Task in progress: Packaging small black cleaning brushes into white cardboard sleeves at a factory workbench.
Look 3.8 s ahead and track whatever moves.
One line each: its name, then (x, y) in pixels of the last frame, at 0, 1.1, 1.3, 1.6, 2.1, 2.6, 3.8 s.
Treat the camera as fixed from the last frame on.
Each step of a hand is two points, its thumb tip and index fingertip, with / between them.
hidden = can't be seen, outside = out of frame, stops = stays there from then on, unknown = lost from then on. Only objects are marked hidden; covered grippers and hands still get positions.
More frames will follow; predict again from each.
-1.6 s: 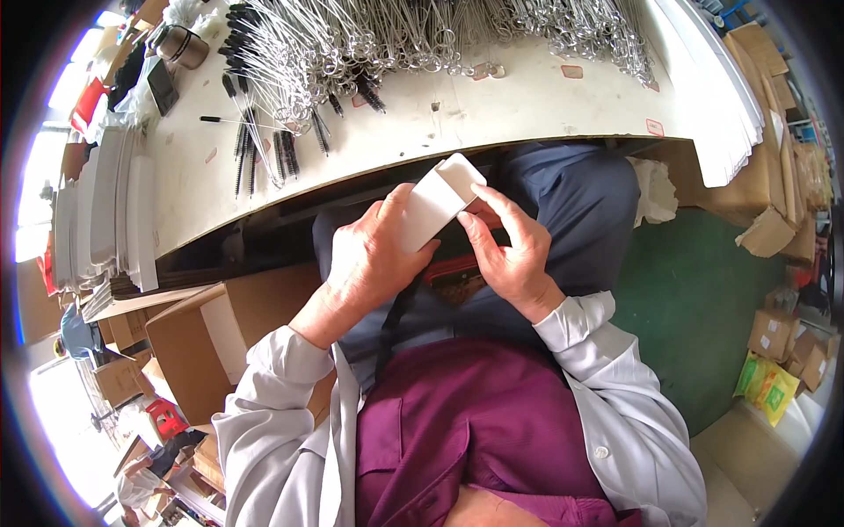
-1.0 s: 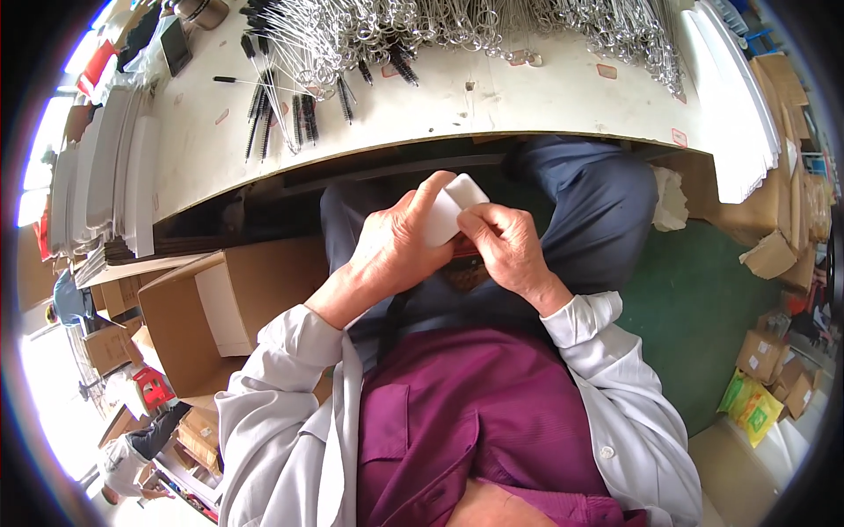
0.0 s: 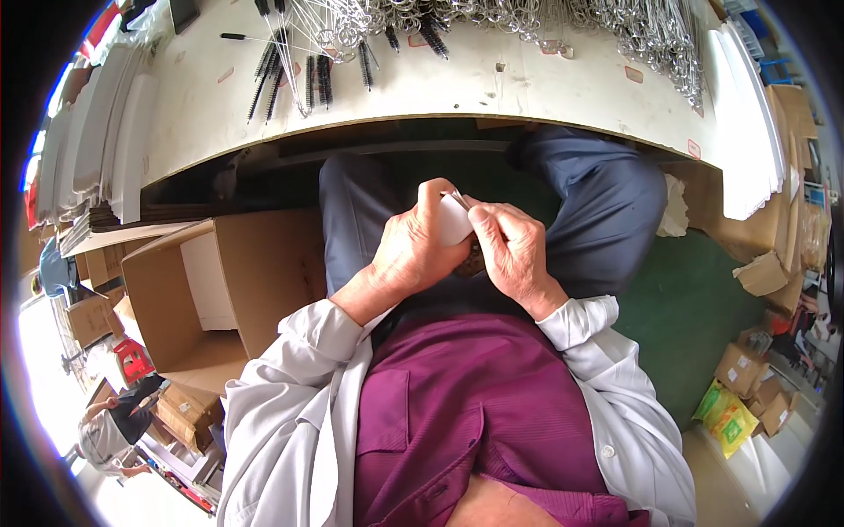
long white cardboard sleeve: (450, 224) (456, 230) (453, 224) (450, 223) (441, 216) (225, 175) (200, 122)
left hand: (470, 232)/(447, 185) (465, 244)/(450, 206) (463, 239)/(446, 199) (459, 238)/(445, 197) (459, 230)/(440, 190) (244, 131)/(213, 139) (283, 66)/(296, 74)
right hand: (471, 212)/(468, 202) (472, 210)/(477, 218) (463, 221)/(464, 202) (454, 233)/(460, 194) (455, 217)/(455, 187) (496, 97)/(497, 92) (328, 83)/(315, 67)

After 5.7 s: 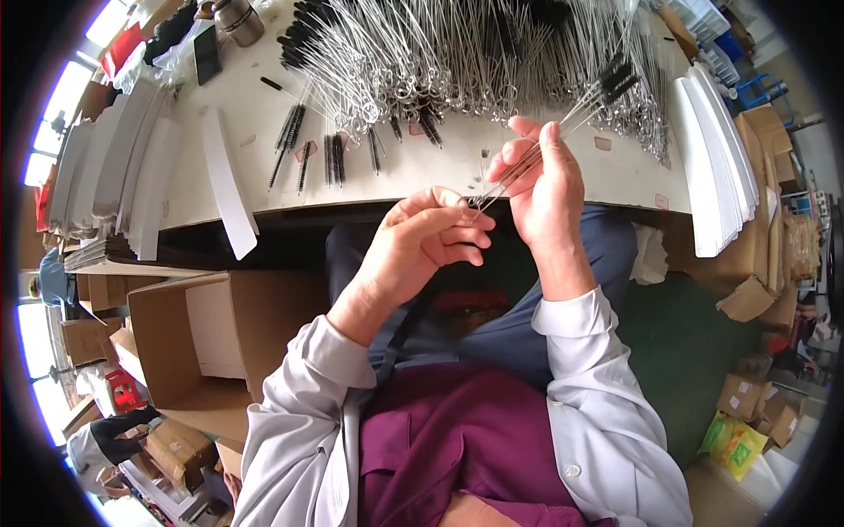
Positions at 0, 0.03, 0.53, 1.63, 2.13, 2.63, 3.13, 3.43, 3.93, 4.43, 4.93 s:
bunch of black-bristled wire brushes: (551, 138) (553, 142) (557, 149) (589, 150) (610, 149) (623, 156) (610, 160) (606, 157) (608, 155) (627, 82) (616, 76)
bunch of white-bristled wire brushes: hidden hidden hidden hidden hidden hidden hidden hidden (571, 32) (570, 24) (540, 14)
left hand: (449, 209)/(460, 214) (451, 208)/(463, 211) (463, 215)/(469, 218) (525, 242)/(526, 249) (532, 242)/(526, 260) (540, 78)/(523, 90) (576, 95)/(568, 81) (585, 75)/(572, 82) (580, 48)/(578, 56) (577, 37)/(572, 56) (538, 51)/(515, 89)
right hand: (554, 125)/(510, 125) (558, 127)/(514, 125) (562, 131)/(520, 141) (600, 141)/(559, 153) (621, 153)/(580, 151) (621, 160)/(594, 155) (610, 167)/(584, 163) (603, 167)/(581, 163) (602, 167)/(580, 163) (628, 80)/(607, 78) (622, 68)/(602, 64)

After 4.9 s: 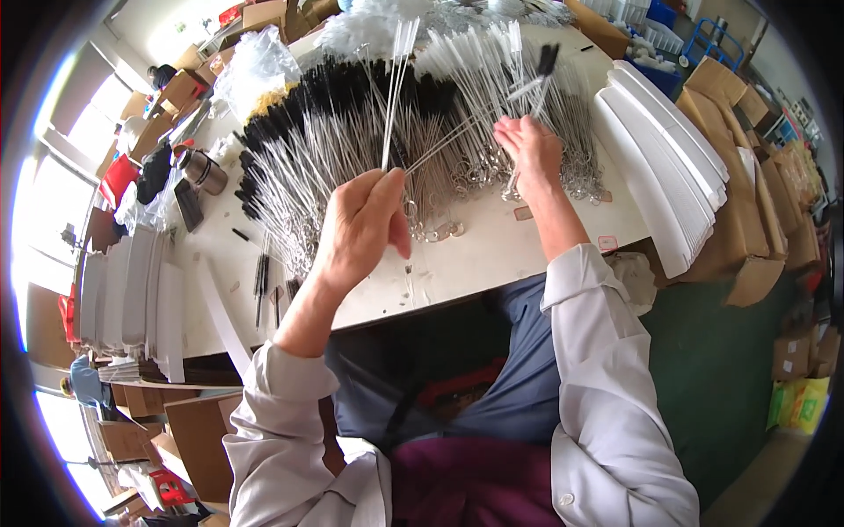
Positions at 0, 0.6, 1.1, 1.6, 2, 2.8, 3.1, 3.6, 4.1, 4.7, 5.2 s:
long white cardboard sleeve: (220, 319) (220, 319) (220, 319) (220, 319) (220, 319) (222, 317) (231, 312) (228, 311) (220, 327) (270, 341) (307, 386)
bunch of black-bristled wire brushes: (530, 125) (358, 262) (376, 329) (374, 328) (379, 328) (376, 325) (367, 332) (339, 373) (344, 373) (372, 362) (388, 368)
bunch of white-bristled wire brushes: (390, 132) (407, 369) (384, 367) (374, 362) (380, 348) (386, 333) (376, 338) (355, 379) (360, 378) hidden hidden
left hand: (398, 172)/(394, 215) (365, 346)/(335, 378) (331, 316)/(318, 354) (299, 305)/(301, 316) (286, 288)/(291, 298) (248, 325)/(227, 332) (250, 331)/(244, 339) (242, 336)/(259, 306) (246, 331)/(256, 315) (319, 348)/(340, 335) (367, 404)/(349, 365)
right hand: (530, 115)/(510, 121) (405, 283)/(412, 294) (405, 354)/(405, 375) (402, 359)/(397, 377) (413, 363)/(405, 367) (411, 357)/(402, 346) (405, 361)/(398, 353) (386, 394)/(380, 392) (390, 392)/(390, 400) (365, 370)/(358, 368) (406, 375)/(395, 374)

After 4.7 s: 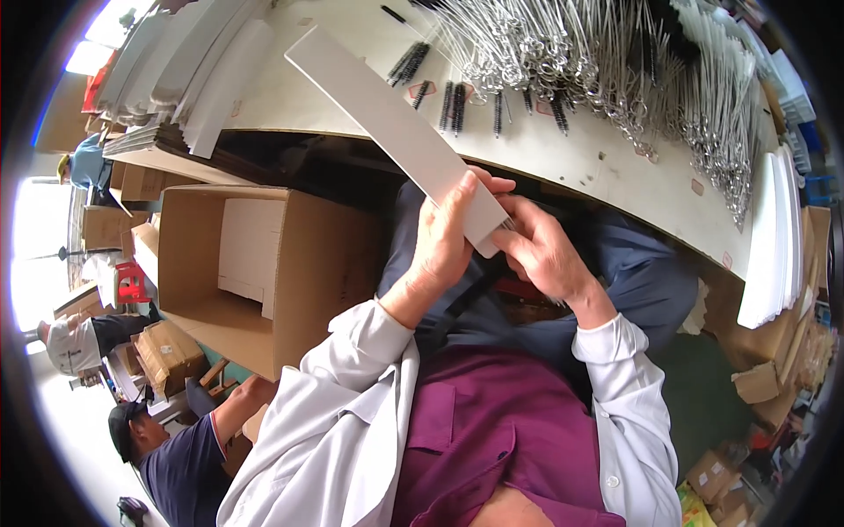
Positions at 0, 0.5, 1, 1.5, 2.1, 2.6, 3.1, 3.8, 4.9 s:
long white cardboard sleeve: (398, 134) (434, 216) (426, 272) (448, 268) (509, 263) (510, 253) (512, 262) (507, 268) (509, 267)
bunch of black-bristled wire brushes: (506, 224) (518, 240) (530, 256) (534, 234) hidden hidden hidden hidden hidden
left hand: (464, 175)/(486, 175) (480, 270)/(503, 214) (476, 285)/(482, 251) (492, 272)/(490, 236) (502, 282)/(496, 246) (507, 275)/(496, 238) (516, 284)/(513, 235) (509, 285)/(500, 237) (510, 286)/(500, 244)
right hand: (496, 229)/(480, 222) (533, 259)/(516, 250) (527, 263)/(541, 238) (550, 229)/(546, 235) (518, 249)/(532, 238) (522, 261)/(532, 237) (526, 267)/(521, 250) (512, 263)/(511, 262) (507, 277)/(514, 250)

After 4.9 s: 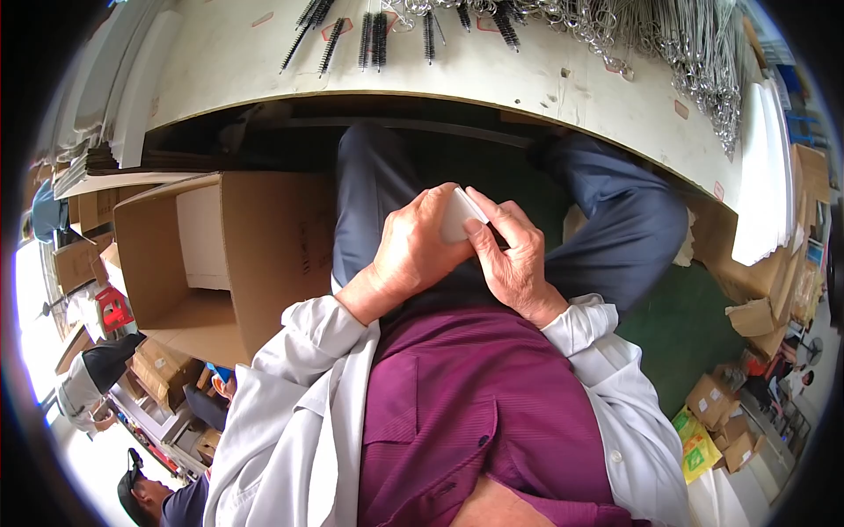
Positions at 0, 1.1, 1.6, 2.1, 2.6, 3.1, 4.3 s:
long white cardboard sleeve: (456, 219) (179, 105) (146, 78) (145, 88) stops
long white cardboard sleeve: hidden hidden hidden (764, 161) (764, 161) (764, 167) (437, 121)
left hand: (472, 231)/(454, 185) (183, 120)/(177, 119) (153, 90)/(145, 81) (260, 80)/(252, 61) (326, 84)/(326, 57) (343, 88)/(344, 60) (479, 147)/(510, 95)
right hand: (466, 223)/(469, 191) (529, 87)/(527, 79) (520, 89)/(519, 83) (728, 191)/(752, 183) (738, 218)/(756, 207) (745, 233)/(768, 221) (558, 159)/(586, 127)

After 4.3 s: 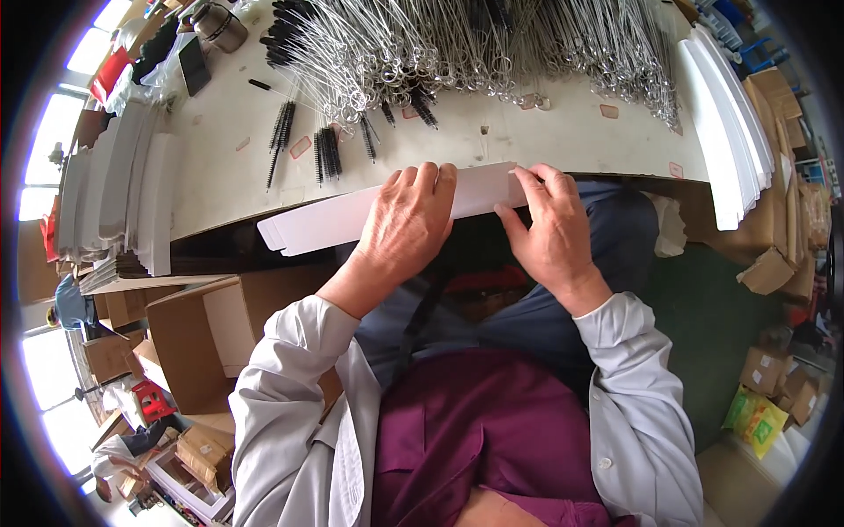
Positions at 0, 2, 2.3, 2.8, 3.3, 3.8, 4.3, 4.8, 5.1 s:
long white cardboard sleeve: (393, 208) (388, 228) (409, 211) (418, 158) (427, 158) (442, 168) (436, 171) (418, 247) (399, 240)
left hand: (439, 218)/(447, 167) (430, 244)/(424, 189) (428, 235)/(420, 177) (411, 178)/(396, 128) (430, 178)/(410, 135) (399, 203)/(399, 157) (362, 213)/(366, 170) (433, 262)/(413, 223) (421, 260)/(397, 224)
right hand: (506, 207)/(520, 170) (491, 230)/(475, 171) (489, 228)/(467, 169) (505, 164)/(480, 124) (515, 158)/(494, 123) (481, 188)/(464, 139) (535, 171)/(538, 119) (459, 236)/(437, 215) (474, 226)/(478, 196)

